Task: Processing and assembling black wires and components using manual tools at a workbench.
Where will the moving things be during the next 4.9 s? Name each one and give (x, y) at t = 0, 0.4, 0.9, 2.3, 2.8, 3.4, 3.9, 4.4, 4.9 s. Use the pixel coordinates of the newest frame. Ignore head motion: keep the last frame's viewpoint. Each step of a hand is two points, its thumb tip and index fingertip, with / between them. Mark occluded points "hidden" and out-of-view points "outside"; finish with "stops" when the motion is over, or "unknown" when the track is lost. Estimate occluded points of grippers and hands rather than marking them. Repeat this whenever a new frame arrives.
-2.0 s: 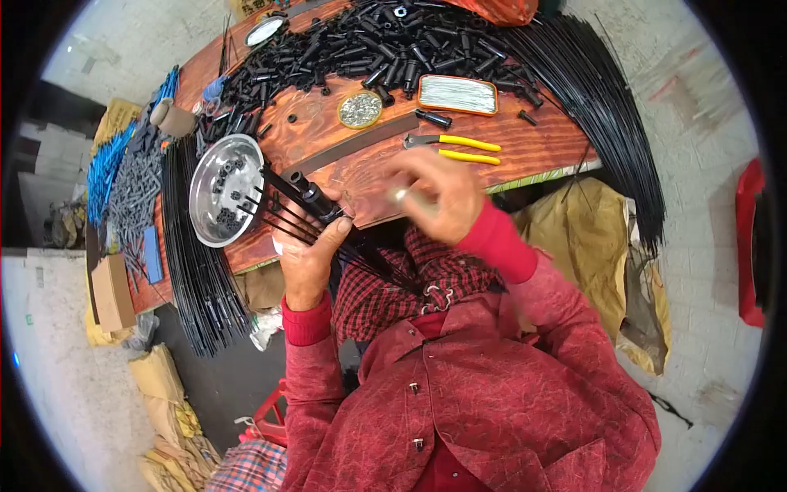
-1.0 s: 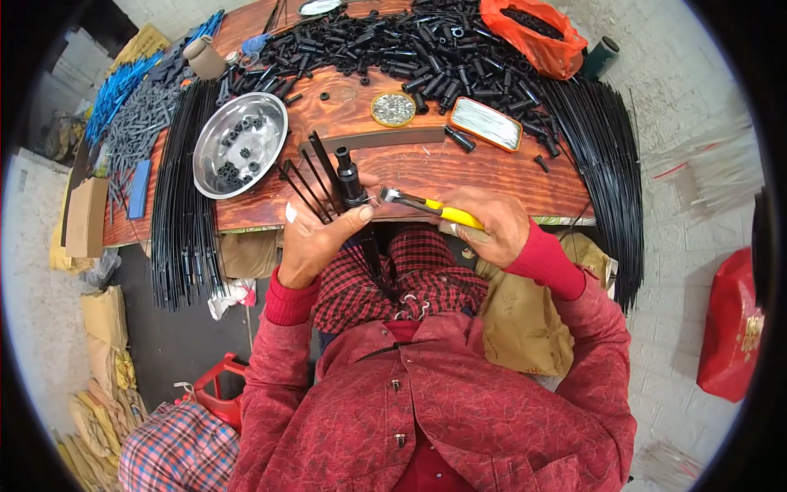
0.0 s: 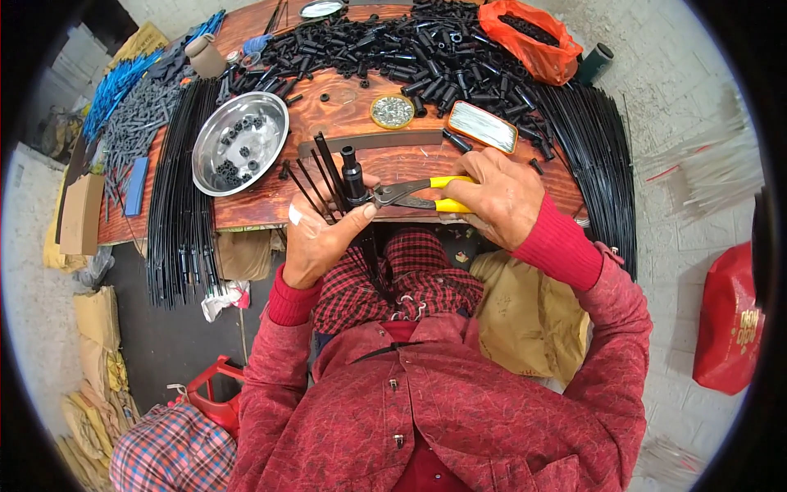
yellow-handled pincer pliers: (432, 193) (432, 197) (430, 218) (433, 216) (430, 221) (416, 255) (423, 242) (423, 229) (407, 221)
black umbrella rib assembly with runner: (357, 200) (357, 205) (352, 222) (351, 215) (352, 215) (351, 227) (352, 218) (338, 217) (334, 214)
left hand: (374, 208)/(372, 185) (373, 214)/(371, 190) (369, 232)/(367, 204) (368, 227)/(363, 201) (369, 228)/(364, 199) (365, 241)/(365, 212) (369, 238)/(367, 199) (352, 230)/(349, 190) (350, 225)/(340, 190)
right hand: (464, 208)/(453, 190) (455, 211)/(464, 194) (448, 241)/(462, 225) (457, 249)/(468, 200) (458, 257)/(456, 221) (451, 241)/(430, 309) (451, 256)/(431, 288) (439, 250)/(422, 238) (422, 245)/(405, 219)

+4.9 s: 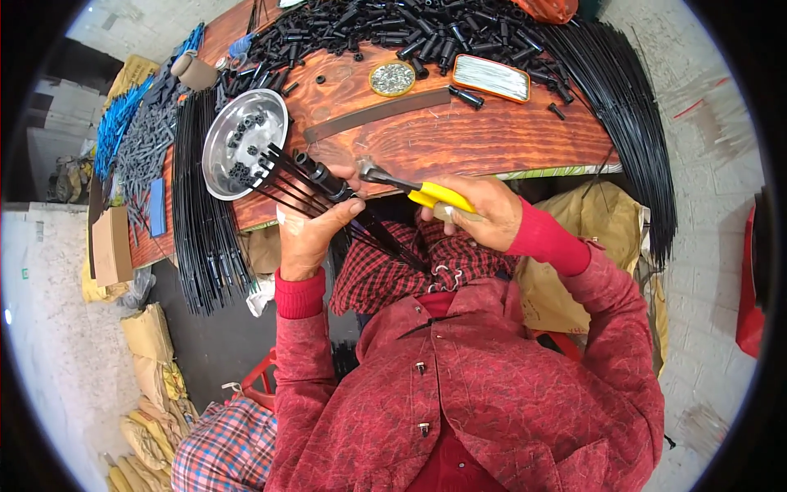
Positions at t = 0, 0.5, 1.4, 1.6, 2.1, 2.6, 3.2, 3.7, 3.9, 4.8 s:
yellow-handled pincer pliers: (418, 192) (427, 197) (427, 196) (422, 206) (416, 203) (424, 215) (422, 198) (423, 199) (424, 202) (428, 196)
left hand: (361, 204)/(346, 171) (373, 206)/(360, 172) (368, 208)/(359, 173) (361, 217)/(357, 175) (358, 208)/(343, 179) (364, 215)/(358, 176) (365, 210)/(357, 170) (366, 212)/(358, 176) (364, 214)/(359, 182) (371, 202)/(364, 172)
right hand: (441, 213)/(419, 188) (476, 210)/(433, 183) (477, 202)/(436, 181) (451, 218)/(425, 198) (444, 212)/(417, 192) (456, 223)/(443, 246) (451, 204)/(445, 219) (457, 213)/(450, 222) (464, 233)/(449, 220) (462, 211)/(463, 202)

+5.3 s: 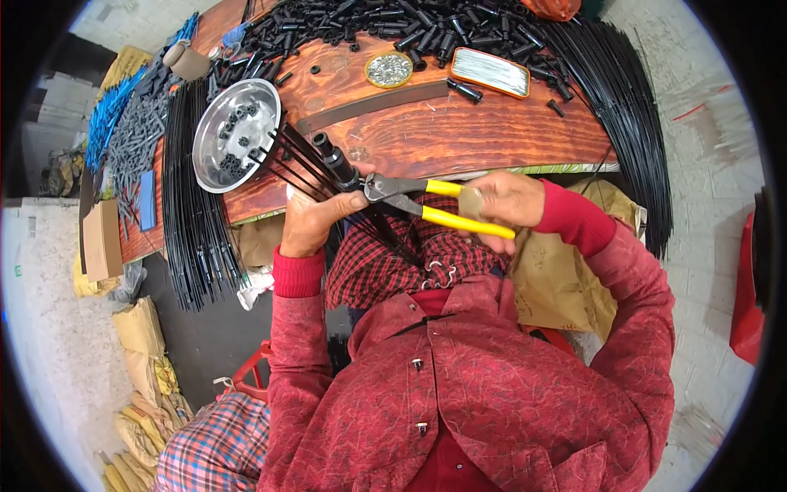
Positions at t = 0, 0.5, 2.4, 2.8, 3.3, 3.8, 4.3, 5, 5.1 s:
yellow-handled pincer pliers: (425, 199) (429, 202) (430, 202) (447, 183) (456, 86) (379, 69) (387, 61) (392, 166) (393, 177)
black umbrella rib assembly with runner: (349, 186) (352, 187) (355, 188) (337, 188) (333, 172) (326, 162) (327, 158) (347, 167) (349, 172)
left hand: (369, 201)/(356, 164) (373, 204)/(366, 171) (372, 205)/(363, 164) (340, 194)/(339, 159) (340, 175)/(340, 152) (333, 169)/(334, 151) (332, 161)/(335, 147) (364, 166)/(356, 144) (369, 170)/(360, 146)
right hand: (462, 200)/(468, 227) (465, 196)/(470, 228) (450, 221)/(441, 234) (463, 205)/(452, 202) (454, 104)/(463, 95) (404, 70)/(403, 66) (402, 71)/(407, 65) (397, 164)/(385, 150) (397, 171)/(383, 159)

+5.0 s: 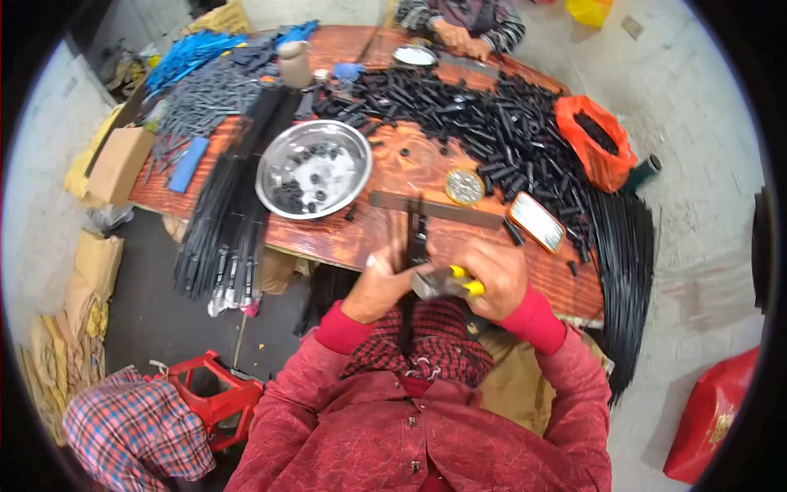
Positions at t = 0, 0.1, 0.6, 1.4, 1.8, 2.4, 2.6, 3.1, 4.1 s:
yellow-handled pincer pliers: (459, 280) (458, 289) (458, 314) (480, 286) (464, 302) (481, 265) (481, 265) (479, 262) (479, 259)
black umbrella rib assembly with runner: (416, 261) (417, 266) (415, 285) (417, 272) (417, 271) (426, 277) stops
left hand: (432, 268)/(430, 245) (435, 273)/(434, 249) (437, 298)/(438, 269) (440, 287)/(435, 255) (443, 283)/(436, 254) (436, 287)/(442, 255) stops
right hand: (461, 279)/(461, 266) (461, 286)/(460, 274) (460, 308)/(464, 295) (462, 303)/(460, 282) (454, 298)/(458, 282) (456, 274)/(446, 281) (457, 275)/(447, 280) (456, 272)/(444, 273) (456, 272)/(442, 274)

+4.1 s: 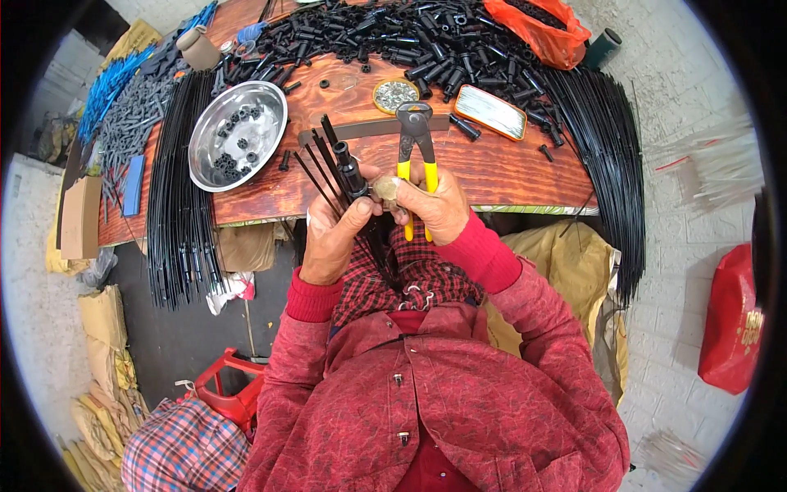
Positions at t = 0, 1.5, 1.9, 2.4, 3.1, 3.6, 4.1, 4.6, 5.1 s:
yellow-handled pincer pliers: (417, 162) (435, 219) (432, 211) (421, 218) (406, 227) (388, 275) (420, 234) (401, 220) (420, 175)
black umbrella rib assembly with runner: (360, 194) (357, 210) (357, 208) (347, 207) (341, 206) (348, 216) (339, 200) (352, 198) (360, 195)
left hand: (371, 202)/(372, 173) (383, 223)/(376, 178) (382, 221)/(378, 191) (371, 225)/(370, 190) (362, 224)/(359, 183) (361, 237)/(371, 192) (364, 214)/(359, 174) (377, 213)/(373, 173) (371, 207)/(378, 168)
right hand: (394, 184)/(382, 192) (445, 238)/(436, 240) (442, 229)/(440, 233) (424, 231)/(427, 242) (402, 238)/(407, 254) (384, 260)/(385, 300) (405, 256)/(402, 266) (397, 225)/(397, 205) (395, 193)/(387, 196)

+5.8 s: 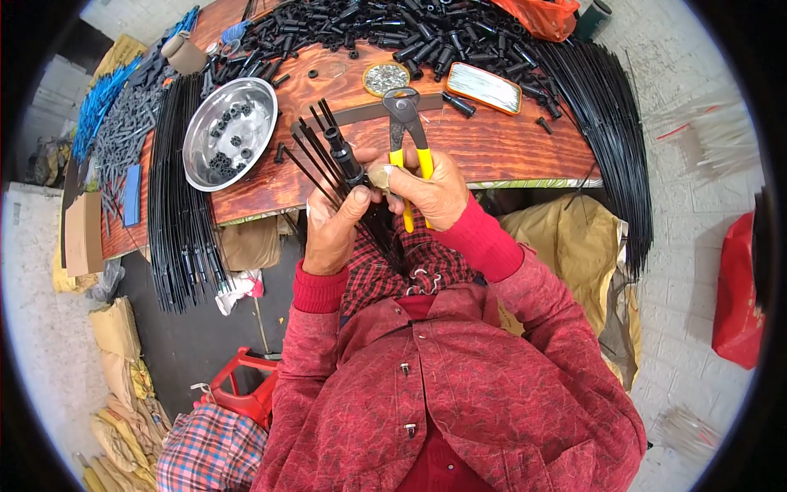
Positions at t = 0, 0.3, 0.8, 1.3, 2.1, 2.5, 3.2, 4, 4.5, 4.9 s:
yellow-handled pincer pliers: (409, 150) (409, 149) (406, 153) (411, 155) (411, 160) (425, 186) (427, 177) (423, 185) (423, 178) (423, 168)
left hand: (367, 191)/(368, 156) (365, 190)/(368, 156) (370, 185)/(368, 153) (374, 184)/(370, 151) (358, 185)/(363, 151) (362, 181)/(367, 156) (366, 177)/(367, 161) stops
right hand: (384, 170)/(374, 177) (382, 173)/(374, 176) (382, 173)/(379, 163) (382, 175)/(386, 163) (402, 171)/(389, 183) (426, 201)/(419, 206) (434, 196)/(427, 191) (422, 196)/(430, 212) (423, 188)/(431, 210) (425, 181)/(442, 202)

